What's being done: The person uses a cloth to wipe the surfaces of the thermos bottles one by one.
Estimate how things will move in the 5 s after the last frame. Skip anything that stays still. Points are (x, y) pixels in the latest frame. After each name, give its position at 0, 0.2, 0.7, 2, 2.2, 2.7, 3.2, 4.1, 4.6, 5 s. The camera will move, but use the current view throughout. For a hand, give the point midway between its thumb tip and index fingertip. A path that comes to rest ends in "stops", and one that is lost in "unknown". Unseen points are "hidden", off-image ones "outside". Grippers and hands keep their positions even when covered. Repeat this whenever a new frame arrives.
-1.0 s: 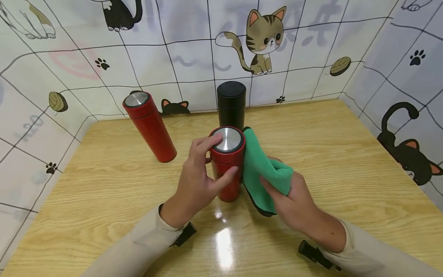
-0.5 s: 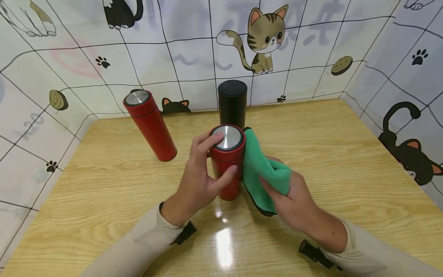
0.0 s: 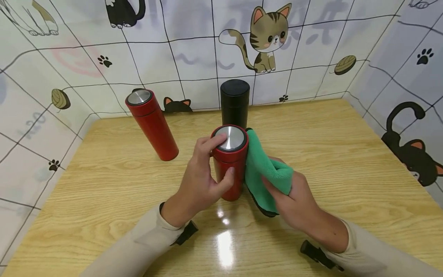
red thermos bottle with silver top: (230, 164) (231, 164) (233, 165) (235, 165) (236, 165) (235, 165) (236, 166) (228, 168) (228, 171) (227, 174)
green cloth with black trim: (265, 173) (266, 173) (270, 170) (268, 170) (268, 171) (268, 170) (269, 169) (265, 173) (267, 171) (267, 160)
left hand: (231, 153) (232, 153) (237, 155) (236, 152) (237, 152) (234, 154) (233, 151) (234, 153) (237, 156) (247, 166)

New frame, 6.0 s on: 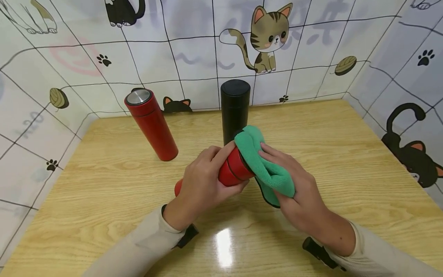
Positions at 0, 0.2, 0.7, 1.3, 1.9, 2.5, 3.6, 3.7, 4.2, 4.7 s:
red thermos bottle with silver top: (224, 172) (224, 173) (233, 177) (208, 184) (203, 184) (188, 128) (191, 118) stops
green cloth with black trim: (265, 163) (265, 164) (268, 189) (259, 184) (257, 198) (256, 208) (256, 207) (256, 207) (257, 205) (262, 185)
left hand: (243, 163) (244, 164) (242, 167) (206, 171) (200, 171) (187, 105) (191, 96) (203, 103) (234, 107) (232, 111)
right hand: (266, 166) (268, 167) (256, 174) (258, 165) (254, 173) (254, 186) (255, 185) (255, 184) (256, 182) (267, 164)

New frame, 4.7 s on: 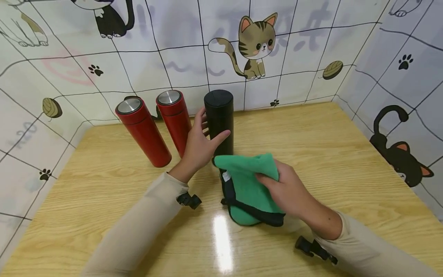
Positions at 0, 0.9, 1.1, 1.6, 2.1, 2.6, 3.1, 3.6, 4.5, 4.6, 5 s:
black thermos bottle: (221, 130) (229, 161) (230, 161) stops
green cloth with black trim: (251, 189) (261, 170) (260, 173) (261, 175) (262, 173) (262, 173) (264, 171) (265, 166) (262, 174) stops
left hand: (222, 117) (232, 156) (233, 159) (234, 164) stops
right hand: (255, 168) (261, 156) (257, 161) (257, 159) (258, 158) (259, 159) (261, 160) (265, 158) (259, 160) stops

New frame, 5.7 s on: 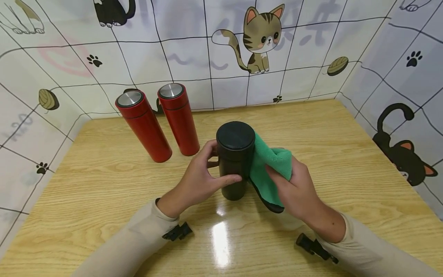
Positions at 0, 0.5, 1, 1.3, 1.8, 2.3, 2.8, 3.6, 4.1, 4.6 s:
left hand: (237, 160) (236, 160) (237, 160) (237, 160) (236, 160) (236, 160) (236, 160) (234, 156) (229, 154) (236, 155)

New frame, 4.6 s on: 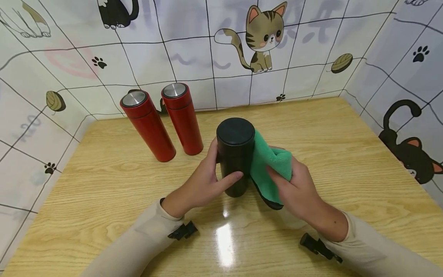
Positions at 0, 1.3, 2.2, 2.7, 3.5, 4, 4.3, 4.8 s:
right hand: (267, 158) (263, 160) (261, 163) stops

